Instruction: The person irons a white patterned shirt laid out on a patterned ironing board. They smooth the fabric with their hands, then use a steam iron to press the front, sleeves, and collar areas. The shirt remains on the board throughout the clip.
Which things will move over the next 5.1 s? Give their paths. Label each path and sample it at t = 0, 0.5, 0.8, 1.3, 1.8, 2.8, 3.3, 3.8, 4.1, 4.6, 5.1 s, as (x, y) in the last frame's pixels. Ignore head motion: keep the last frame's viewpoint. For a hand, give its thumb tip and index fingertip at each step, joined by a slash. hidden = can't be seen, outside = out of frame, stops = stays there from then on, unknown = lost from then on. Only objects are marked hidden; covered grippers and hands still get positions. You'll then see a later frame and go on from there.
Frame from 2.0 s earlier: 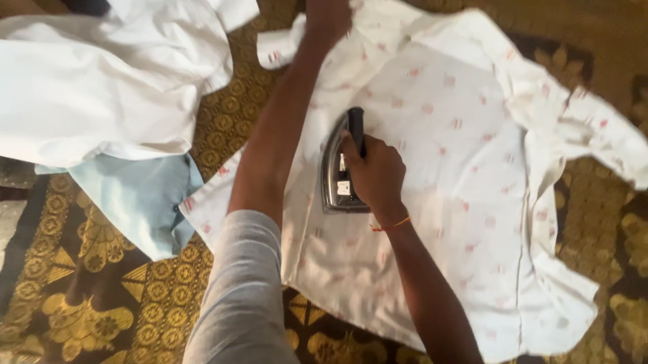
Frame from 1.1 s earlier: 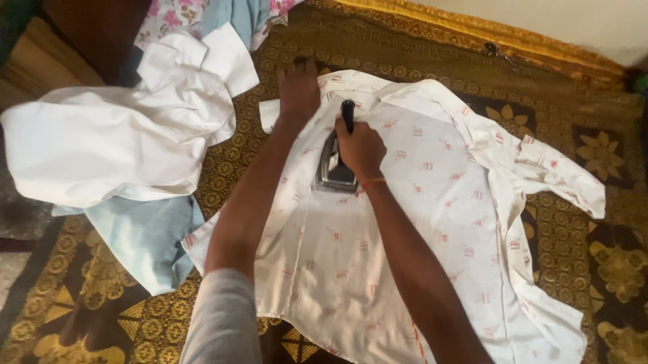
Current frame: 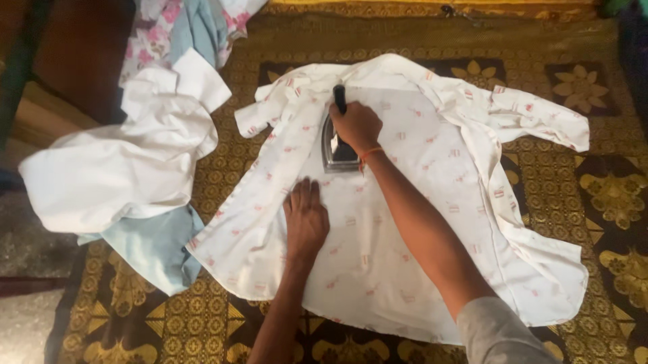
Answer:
metal clothes iron with black handle: (342, 133) (365, 140) (380, 121) (393, 123) (410, 119) hidden hidden (523, 149) (573, 200) (575, 222) (493, 230)
left hand: (321, 206)/(314, 183) (321, 205)/(314, 185) (324, 206)/(317, 185) (328, 190)/(318, 173) (355, 159)/(343, 134) (485, 260)/(480, 211) (473, 243)/(458, 205) (458, 195)/(447, 173) (469, 207)/(459, 178) (472, 188)/(463, 163) (427, 249)/(428, 222)
right hand: (333, 105)/(346, 118) (359, 111)/(373, 124) (378, 89)/(391, 102) (392, 93)/(404, 104) (410, 90)/(420, 101) unknown

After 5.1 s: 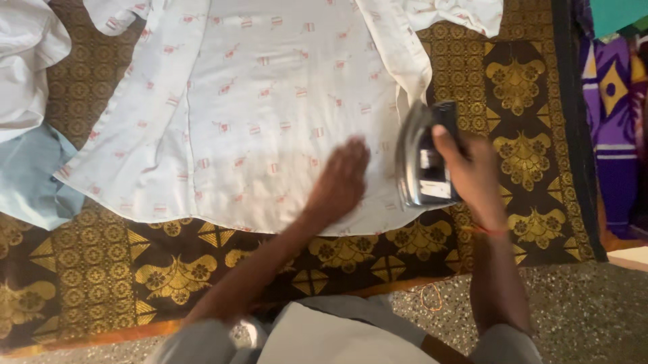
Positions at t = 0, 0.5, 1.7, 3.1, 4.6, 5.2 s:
metal clothes iron with black handle: (428, 159) (371, 95) (370, 54) (363, 21) hidden outside
left hand: (360, 176)/(362, 147) (378, 273)/(386, 230) (373, 271)/(386, 244) (376, 272)/(392, 242) (324, 169)/(337, 149) (254, 51)/(234, 18)
right hand: (442, 132)/(441, 156) (371, 57)/(382, 80) (365, 17)/(381, 39) outside unknown

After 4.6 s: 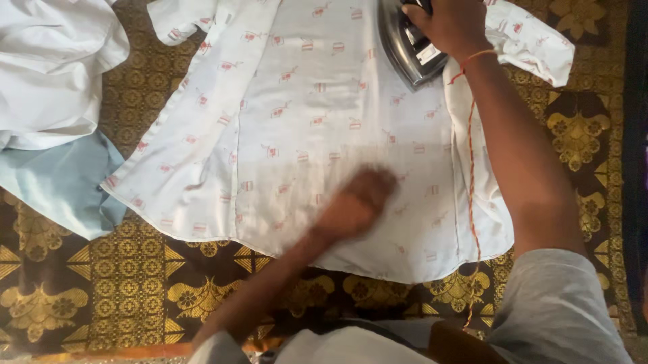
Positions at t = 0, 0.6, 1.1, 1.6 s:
metal clothes iron with black handle: hidden (409, 32) (419, 26) (424, 95)
left hand: (376, 201)/(392, 182) (316, 79)/(302, 46) (311, 70)/(297, 35) (308, 72)/(294, 37)

